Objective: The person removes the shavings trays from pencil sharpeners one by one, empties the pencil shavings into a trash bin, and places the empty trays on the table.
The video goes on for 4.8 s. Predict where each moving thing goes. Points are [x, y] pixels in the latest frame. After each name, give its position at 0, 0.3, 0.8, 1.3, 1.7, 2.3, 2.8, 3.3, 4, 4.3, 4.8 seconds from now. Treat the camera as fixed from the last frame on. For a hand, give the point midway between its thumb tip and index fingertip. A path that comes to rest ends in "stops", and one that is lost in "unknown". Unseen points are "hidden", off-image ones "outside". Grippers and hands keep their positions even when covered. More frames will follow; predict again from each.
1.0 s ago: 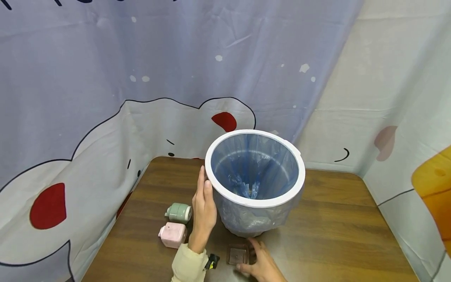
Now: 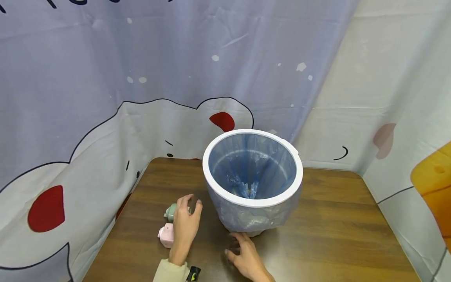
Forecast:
green pencil sharpener: [175, 212] [175, 212] [179, 211] [180, 211] [180, 210] [180, 210] [179, 211] [181, 209] [184, 207] [187, 208] [190, 210]
left hand: [195, 196] [188, 199] [181, 206] [182, 207] [182, 206] [182, 206] [182, 206] [183, 203] [186, 200] [189, 201] [193, 203]
right hand: [225, 239] [220, 239] [213, 238] [210, 239] [210, 239] [209, 241] [209, 240] [207, 234] [199, 230] [197, 228] [200, 222]

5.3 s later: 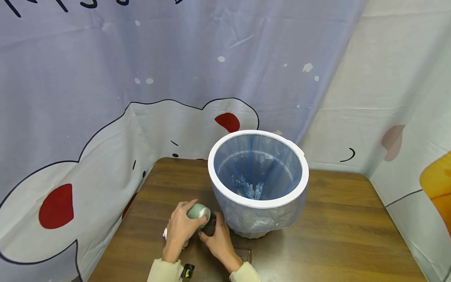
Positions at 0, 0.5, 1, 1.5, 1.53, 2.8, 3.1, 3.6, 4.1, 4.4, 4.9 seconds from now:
translucent gray-green shavings tray: [206, 225] [208, 227] [209, 227] [209, 226] [209, 226] [210, 226] [210, 226] [213, 228] [212, 232] [213, 235] [214, 238]
right hand: [204, 220] [202, 221] [202, 224] [203, 224] [204, 224] [209, 224] [210, 224] [211, 225] [212, 229] [212, 231] [213, 234]

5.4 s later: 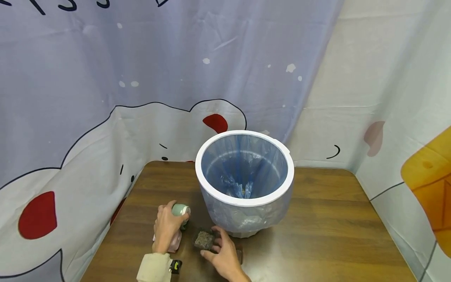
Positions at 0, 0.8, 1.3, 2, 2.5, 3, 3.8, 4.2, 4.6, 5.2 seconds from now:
translucent gray-green shavings tray: [204, 240] [208, 239] [208, 242] [206, 247] [210, 248] [210, 248] [217, 248] [221, 249] [221, 252] [225, 251]
left hand: [180, 204] [180, 206] [179, 206] [180, 206] [180, 207] [181, 207] [181, 206] [179, 207] [178, 200] [179, 190]
right hand: [205, 236] [209, 236] [210, 239] [207, 245] [211, 246] [212, 245] [219, 246] [223, 246] [223, 248] [227, 248]

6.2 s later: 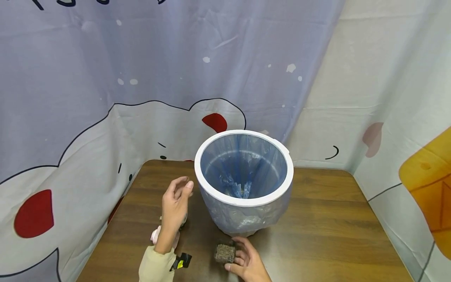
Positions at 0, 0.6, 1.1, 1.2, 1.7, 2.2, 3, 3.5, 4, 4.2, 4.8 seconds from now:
translucent gray-green shavings tray: [225, 254] [226, 256] [230, 254] [232, 254] [235, 253] [239, 252] [243, 253] [244, 254] [248, 254] [252, 256] [256, 257]
left hand: [188, 180] [197, 170] [200, 171] stops
right hand: [227, 249] [229, 251] [233, 249] [234, 248] [238, 249] [242, 249] [245, 250] [247, 251] [251, 251] [253, 252] [258, 253]

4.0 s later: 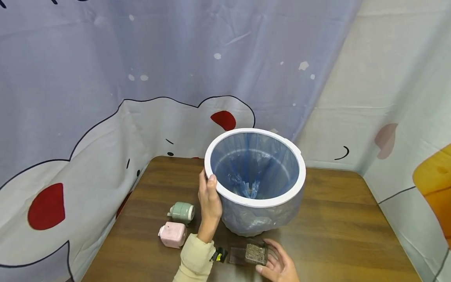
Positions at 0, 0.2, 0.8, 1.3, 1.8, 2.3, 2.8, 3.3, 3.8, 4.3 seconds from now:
translucent gray-green shavings tray: [256, 254] [260, 256] [264, 256] [270, 255] [276, 254] [282, 252] [287, 252] stops
right hand: [259, 251] [261, 251] [266, 252] [271, 250] [278, 250] [285, 250] [290, 249] stops

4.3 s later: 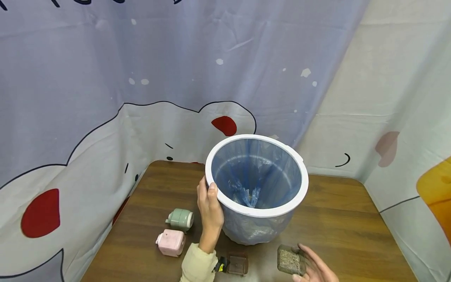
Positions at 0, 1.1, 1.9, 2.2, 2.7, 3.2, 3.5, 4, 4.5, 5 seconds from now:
translucent gray-green shavings tray: [291, 260] [296, 253] [300, 250] [301, 245] [301, 241] [302, 237] [303, 234] [306, 227] [306, 221] [304, 215]
right hand: [295, 258] [299, 252] [303, 248] [304, 244] [305, 240] [306, 235] [307, 233] [310, 227] [310, 220] [308, 214]

